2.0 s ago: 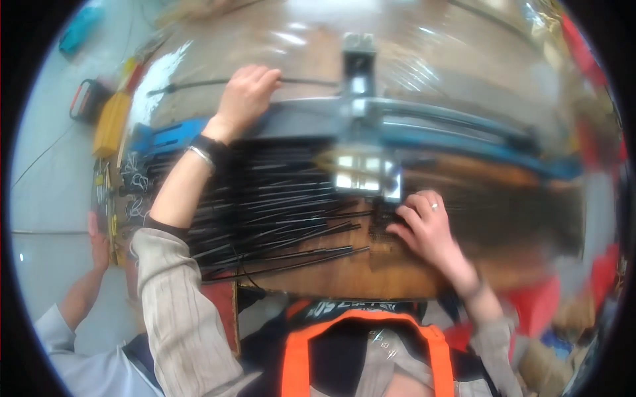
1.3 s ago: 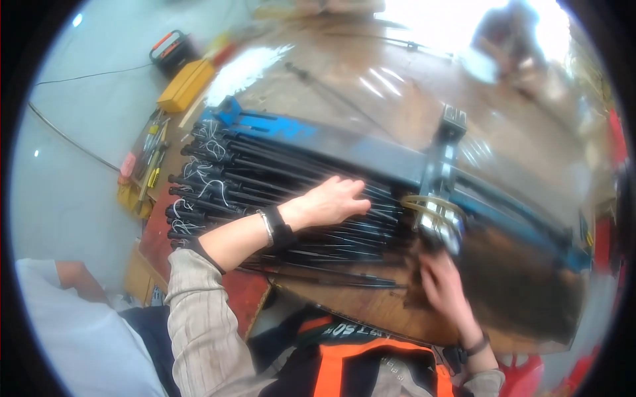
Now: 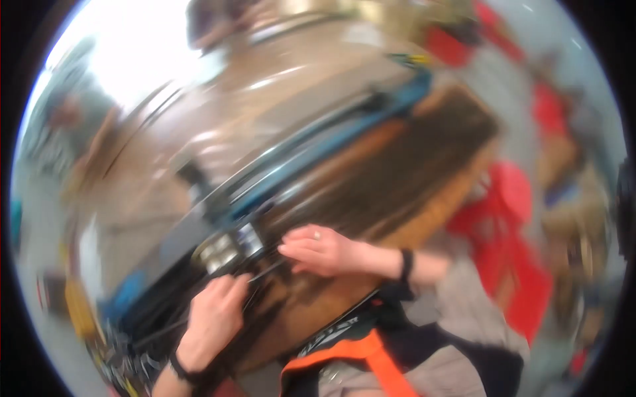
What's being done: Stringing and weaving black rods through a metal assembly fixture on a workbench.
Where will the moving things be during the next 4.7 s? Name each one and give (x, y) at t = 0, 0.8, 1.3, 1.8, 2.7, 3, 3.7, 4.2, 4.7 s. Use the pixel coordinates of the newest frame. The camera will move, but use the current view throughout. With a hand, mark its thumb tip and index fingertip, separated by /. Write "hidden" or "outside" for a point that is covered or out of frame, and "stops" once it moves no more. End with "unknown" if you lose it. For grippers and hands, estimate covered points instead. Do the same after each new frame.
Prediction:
black rod with handle: (199, 315) (273, 194) (212, 228) (107, 239) (119, 294) (140, 270) (144, 256) (161, 242) (160, 237)
long thin coil spring: (333, 228) (379, 165) (339, 189) (330, 160) (145, 189) (244, 180) (270, 169) hidden hidden
left hand: (239, 295)/(245, 276) (275, 199)/(292, 175) (221, 218)/(240, 195) (110, 243)/(106, 221) (126, 292)/(119, 277) (174, 238)/(172, 231) (196, 215)/(192, 218) (190, 217)/(187, 220) (190, 210)/(190, 212)
right hand: (299, 256)/(286, 243) (368, 155)/(370, 137) (319, 198)/(314, 174) (316, 161)/(312, 152) (218, 182)/(223, 182) (344, 111)/(346, 111) (351, 118)/(347, 111) (307, 201)/(299, 191) (292, 213)/(284, 201)

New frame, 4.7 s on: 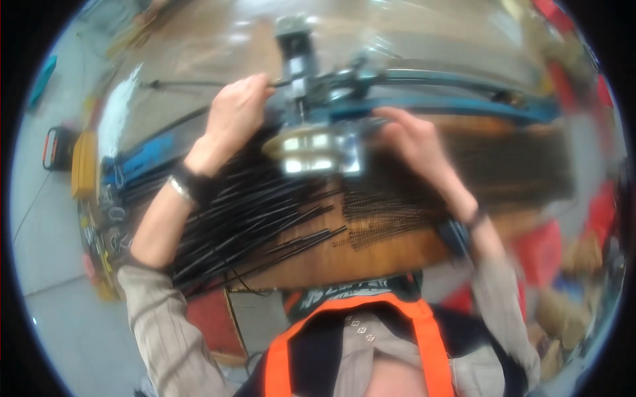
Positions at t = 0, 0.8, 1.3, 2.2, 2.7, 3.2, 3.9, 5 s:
black rod with handle: (219, 105) (151, 126) (151, 126) hidden hidden hidden hidden hidden
black rod with handle: hidden (209, 220) (226, 246) (297, 195) (385, 114) (393, 115) (385, 121) (116, 133)
long thin coil spring: hidden hidden hidden (441, 174) (470, 157) (511, 152) (487, 157) (341, 68)
left hand: (267, 88)/(265, 90) (264, 205)/(257, 200) (308, 229)/(308, 213) (340, 196)/(332, 197) (388, 124)/(421, 109) (414, 129)/(430, 123) (405, 136)/(424, 127) (121, 125)/(118, 104)
right hand: (386, 146)/(384, 129) (361, 196)/(359, 187) (368, 208)/(358, 199) (397, 190)/(398, 157) (466, 147)/(481, 121) (532, 144)/(539, 141) (495, 136)/(502, 126) (350, 70)/(343, 68)

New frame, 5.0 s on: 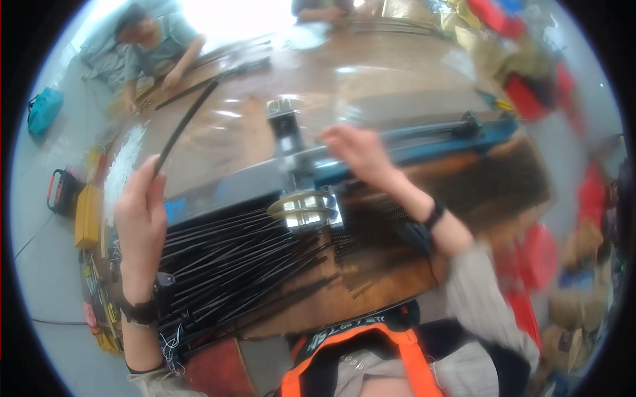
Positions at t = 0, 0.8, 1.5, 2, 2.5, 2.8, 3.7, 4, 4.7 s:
black rod with handle: (151, 184) (166, 220) (221, 182) (221, 186) (223, 184) (223, 170) hidden hidden (213, 91)
black rod with handle: hidden hidden hidden hidden hidden hidden (236, 288) (232, 296) (247, 225)
long thin coil spring: (323, 139) (243, 133) (361, 139) (355, 147) hidden hidden hidden hidden hidden
left hand: (155, 178)/(153, 160) (170, 212)/(170, 197) (274, 163)/(265, 167) (263, 168)/(257, 172) (262, 168)/(256, 171) (262, 159)/(260, 161) (299, 262)/(291, 261) (320, 266)/(312, 265) (268, 223)/(286, 205)
right hand: (330, 140)/(325, 138) (367, 130)/(365, 133) (441, 127)/(442, 125) (407, 157)/(403, 141) (366, 196)/(363, 181) (363, 202)/(360, 187) (341, 248)/(339, 239) (354, 248)/(348, 238) (401, 194)/(409, 175)

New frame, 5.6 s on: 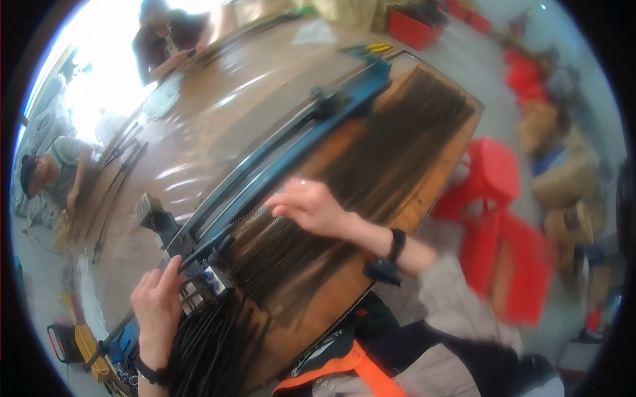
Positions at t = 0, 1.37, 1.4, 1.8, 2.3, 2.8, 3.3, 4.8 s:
black rod with handle: (157, 296) (130, 350) (130, 348) (137, 327) (149, 290) (152, 285) (150, 287) (129, 276)
long thin coil spring: (270, 205) (149, 229) (147, 231) (151, 251) (218, 198) (220, 199) hidden hidden
left hand: (178, 279)/(178, 259) (122, 350)/(113, 340) (123, 348)/(114, 338) (136, 322)/(130, 313) (167, 262)/(165, 266) (167, 263)/(166, 265) (161, 260)/(161, 265) (209, 321)/(205, 320)
right hand: (270, 216)/(262, 194) (158, 260)/(159, 253) (162, 264)/(163, 257) (257, 152)/(254, 156) (292, 125)/(295, 124) (285, 153)/(277, 143) (249, 232)/(237, 223) (268, 279)/(268, 276)

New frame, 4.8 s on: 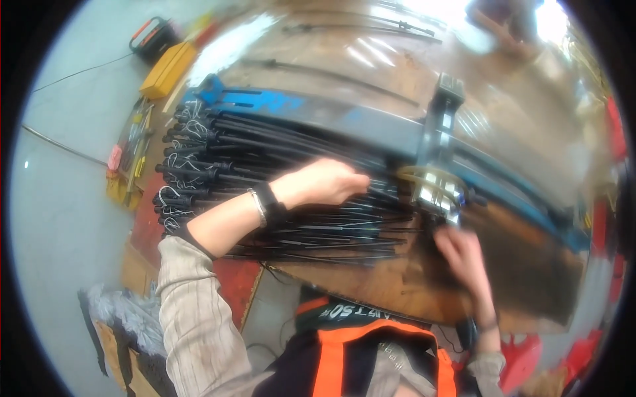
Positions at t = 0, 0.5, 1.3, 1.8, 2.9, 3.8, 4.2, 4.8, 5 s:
black rod with handle: hidden hidden (275, 152) (263, 174) (402, 219) (461, 151) (442, 148) (368, 101) (322, 46)
long thin coil spring: hidden hidden hidden hidden (485, 268) (523, 220) (502, 222) (505, 200) (500, 185)
left hand: (357, 194)/(354, 188) (341, 168)/(340, 162) (333, 172)/(342, 163) (321, 199)/(346, 190) (408, 233)/(416, 228) (466, 173)/(483, 174) (457, 165)/(479, 167) (387, 111)/(410, 105) (330, 50)/(335, 39)
right hand: (441, 240)/(440, 237) (433, 244)/(433, 240) (434, 245)/(434, 242) (431, 241)/(432, 237) (468, 261)/(477, 238) (512, 219)/(524, 208) (504, 213)/(517, 198) (508, 197)/(512, 185) (499, 181)/(499, 174)

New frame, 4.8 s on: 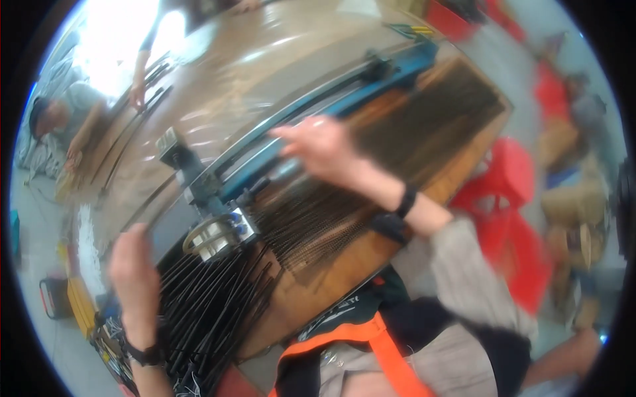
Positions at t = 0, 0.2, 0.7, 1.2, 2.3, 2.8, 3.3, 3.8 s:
black rod with handle: (134, 253) (98, 244) (115, 297) (124, 291) (155, 231) (161, 222) (142, 222) (117, 190)
long thin coil spring: (286, 154) (282, 141) (171, 171) (160, 196) hidden hidden hidden hidden
left hand: (146, 242)/(146, 223) (99, 249)/(94, 240) (117, 296)/(110, 288) (133, 273)/(128, 269) (179, 203)/(177, 209) (176, 203)/(174, 209) (150, 229)/(148, 225) (204, 271)/(197, 272)
right hand: (285, 150)/(277, 137) (278, 140)/(273, 135) (166, 192)/(169, 186) (294, 106)/(291, 108) (304, 176)/(295, 162) (274, 191)/(265, 183) (327, 154)/(322, 152) (317, 208)/(321, 200)

